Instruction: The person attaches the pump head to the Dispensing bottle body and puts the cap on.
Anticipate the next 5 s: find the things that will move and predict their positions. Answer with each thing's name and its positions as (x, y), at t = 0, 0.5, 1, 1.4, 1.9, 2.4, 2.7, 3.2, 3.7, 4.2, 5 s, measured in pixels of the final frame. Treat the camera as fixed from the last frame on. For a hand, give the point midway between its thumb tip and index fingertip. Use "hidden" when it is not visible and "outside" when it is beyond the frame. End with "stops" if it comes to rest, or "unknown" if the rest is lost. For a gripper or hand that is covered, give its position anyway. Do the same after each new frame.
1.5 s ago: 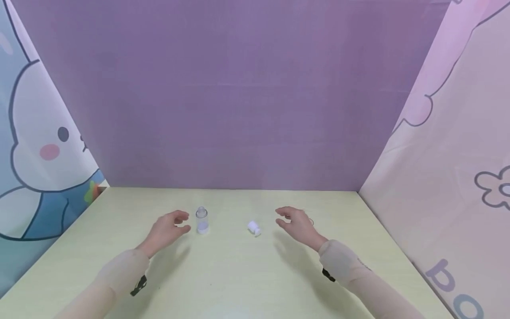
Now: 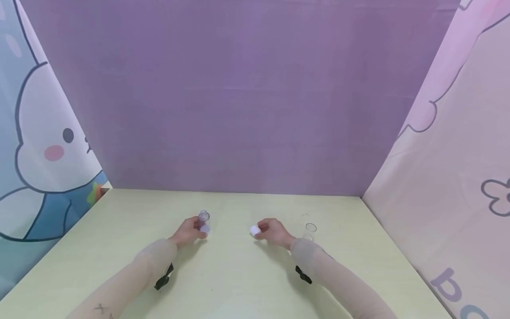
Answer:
clear dispensing bottle body: (205, 222) (205, 222) (205, 222) (205, 222) (207, 221) (212, 222) (215, 223) (219, 225) (229, 229) (234, 230) (239, 232)
white pump head: (256, 231) (255, 231) (257, 229) (259, 228) (257, 225) (257, 225) (257, 225) (261, 226) (267, 224) (269, 223) (262, 222)
left hand: (203, 229) (202, 226) (202, 226) (203, 226) (204, 226) (209, 227) (211, 227) (214, 230) (224, 232) (229, 233) (232, 234)
right hand: (254, 232) (253, 233) (254, 231) (256, 230) (255, 228) (254, 226) (253, 227) (258, 227) (265, 224) (265, 224) (259, 222)

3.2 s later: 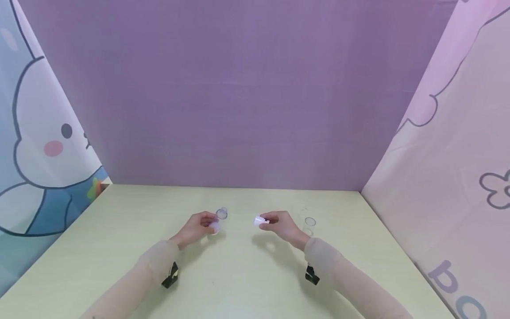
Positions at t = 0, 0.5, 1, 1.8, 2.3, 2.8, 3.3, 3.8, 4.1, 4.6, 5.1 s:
clear dispensing bottle body: (219, 220) (228, 224) (233, 224) (239, 227) (241, 227) stops
left hand: (215, 225) (224, 227) (229, 227) (232, 229) (236, 230) (237, 231) (237, 232) (238, 232) stops

